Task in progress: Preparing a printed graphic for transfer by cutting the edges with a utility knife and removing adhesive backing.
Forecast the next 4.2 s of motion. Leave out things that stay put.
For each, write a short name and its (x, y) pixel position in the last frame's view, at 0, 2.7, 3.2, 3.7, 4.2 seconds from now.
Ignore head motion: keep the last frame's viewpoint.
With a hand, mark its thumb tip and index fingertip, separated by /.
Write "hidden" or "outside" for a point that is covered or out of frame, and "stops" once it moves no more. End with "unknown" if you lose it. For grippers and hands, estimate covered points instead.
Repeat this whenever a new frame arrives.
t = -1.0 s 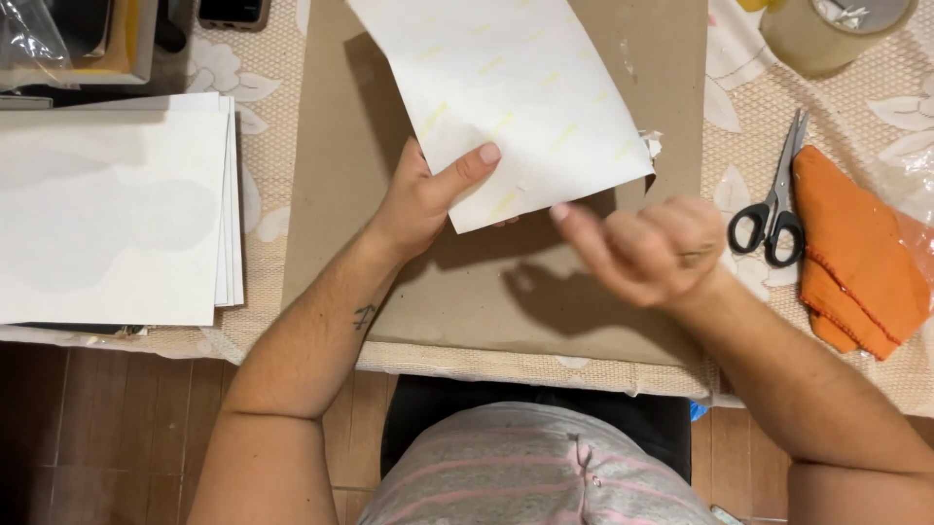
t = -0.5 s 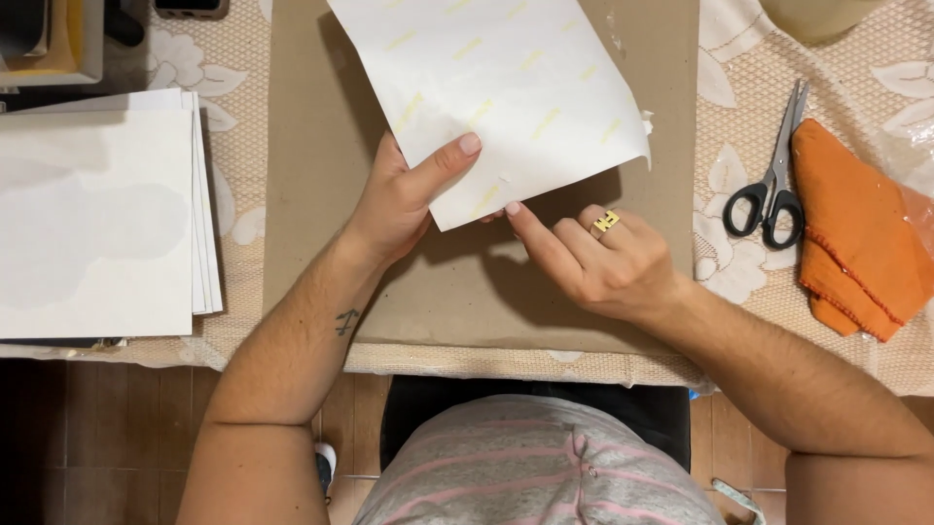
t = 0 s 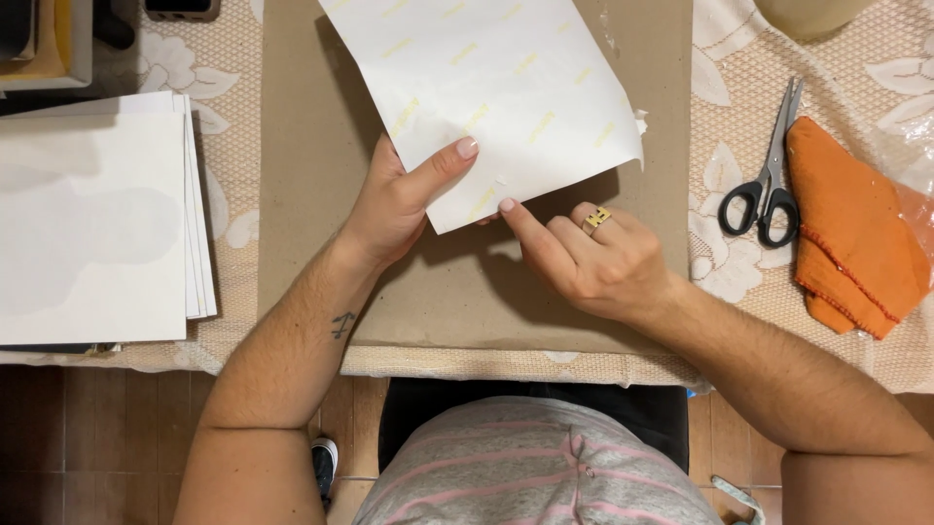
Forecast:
white paper sheet with tape tabs: (76, 227) (76, 227) (76, 227) outside (423, 132)
left hand: (486, 150)/(492, 115) (361, 186)/(340, 152) (212, 339)/(182, 290) outside unknown
right hand: (532, 233)/(503, 201) (602, 105)/outside (603, 163)/(601, 70) (585, 215)/(572, 104) (557, 217)/(561, 207)

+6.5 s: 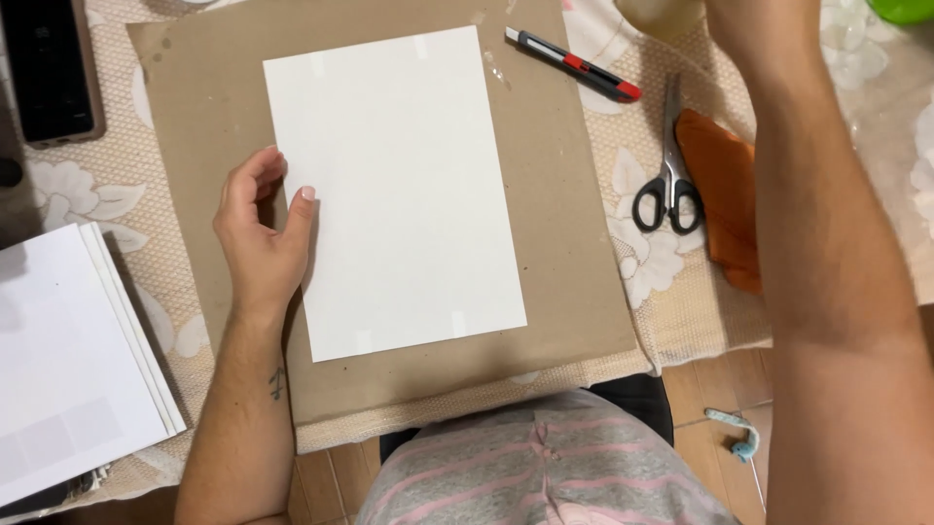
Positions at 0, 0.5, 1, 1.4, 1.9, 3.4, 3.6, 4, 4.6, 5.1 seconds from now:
white paper sheet with tape tabs: (397, 193) (393, 178) (399, 152) (390, 136) stops
black and red utility knife: (575, 66) (561, 73) (540, 132) (522, 181) (512, 186) (507, 174) (515, 170) (533, 204) (535, 216) (533, 218)
left hand: (305, 193)/(277, 158) (395, 270)/(357, 159) (394, 215)/(370, 130) (416, 197)/(418, 162) (423, 198)/(427, 193) unknown

